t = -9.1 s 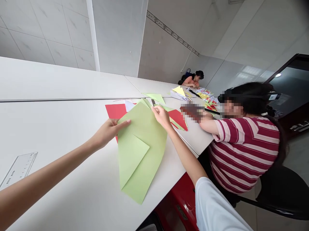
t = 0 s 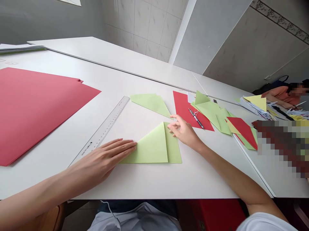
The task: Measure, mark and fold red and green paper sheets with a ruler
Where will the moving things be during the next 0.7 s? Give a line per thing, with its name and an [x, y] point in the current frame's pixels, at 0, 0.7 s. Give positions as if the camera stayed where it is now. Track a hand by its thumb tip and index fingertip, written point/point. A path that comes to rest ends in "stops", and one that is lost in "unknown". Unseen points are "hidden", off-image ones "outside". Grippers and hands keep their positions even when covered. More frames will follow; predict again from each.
left hand: [120, 158]/[141, 148] [127, 150]/[124, 141]
right hand: [169, 124]/[167, 116] [160, 142]/[159, 126]

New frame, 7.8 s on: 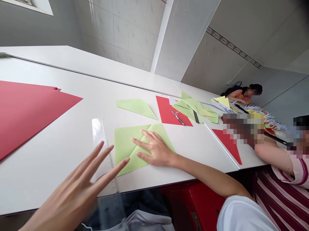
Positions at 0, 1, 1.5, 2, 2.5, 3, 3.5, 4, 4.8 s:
clear plastic ruler: [104, 167] [145, 148] [151, 144] [147, 140] [152, 138] [153, 143] [149, 144] [153, 136] [152, 137]
gray and black pen: [177, 117] [177, 117] [177, 117] [177, 117] [177, 117] [176, 116] [163, 148] [161, 143] [162, 146]
left hand: [94, 186]/[130, 165] [133, 172]/[134, 148] unknown
right hand: [137, 155]/[132, 140] [160, 163]/[147, 150] [167, 154]/[157, 148] [159, 151]/[147, 147] [161, 143]/[151, 142] [176, 116]/[174, 111] [156, 148]/[157, 147] [158, 141]/[157, 144] [158, 144]/[155, 146]

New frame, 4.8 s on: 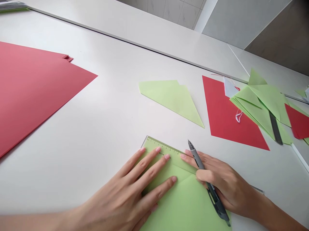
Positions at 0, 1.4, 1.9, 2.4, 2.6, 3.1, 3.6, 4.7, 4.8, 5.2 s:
clear plastic ruler: [196, 167] [193, 159] [193, 160] [197, 163] [197, 163] [199, 168] [202, 170] [214, 156] [216, 161] [231, 182]
gray and black pen: [209, 184] [241, 190] [241, 191] [243, 193] [243, 193] [246, 196] [245, 193] [261, 196] [262, 204] outside
right hand: [203, 178]/[199, 187] [224, 181]/[233, 194] [225, 181]/[235, 196] [225, 181]/[235, 198] [224, 183]/[237, 198] [224, 186]/[236, 198] [225, 187]/[237, 198] [246, 189]/[252, 200] [245, 199]/[253, 206] outside/[255, 225]

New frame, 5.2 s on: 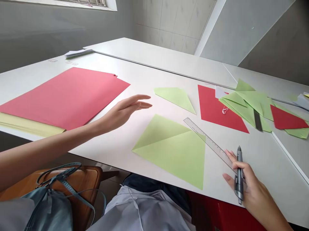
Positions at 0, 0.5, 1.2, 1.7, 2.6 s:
green paper sheet with diagonal crease: [173, 148] [173, 148] [162, 133] [162, 133] [157, 145]
clear plastic ruler: [215, 148] [215, 148] [215, 165] [220, 169] [204, 143]
gray and black pen: [239, 175] [242, 176] [258, 210] [269, 218] [233, 185]
left hand: [143, 104]/[152, 100] [154, 167]/[169, 150] [152, 140]/[163, 128] [155, 143]/[163, 132] [162, 152]/[168, 135]
right hand: [224, 177]/[230, 174] [225, 179]/[232, 176] [248, 207]/[244, 206] [257, 212]/[258, 220] [240, 184]/[226, 183]

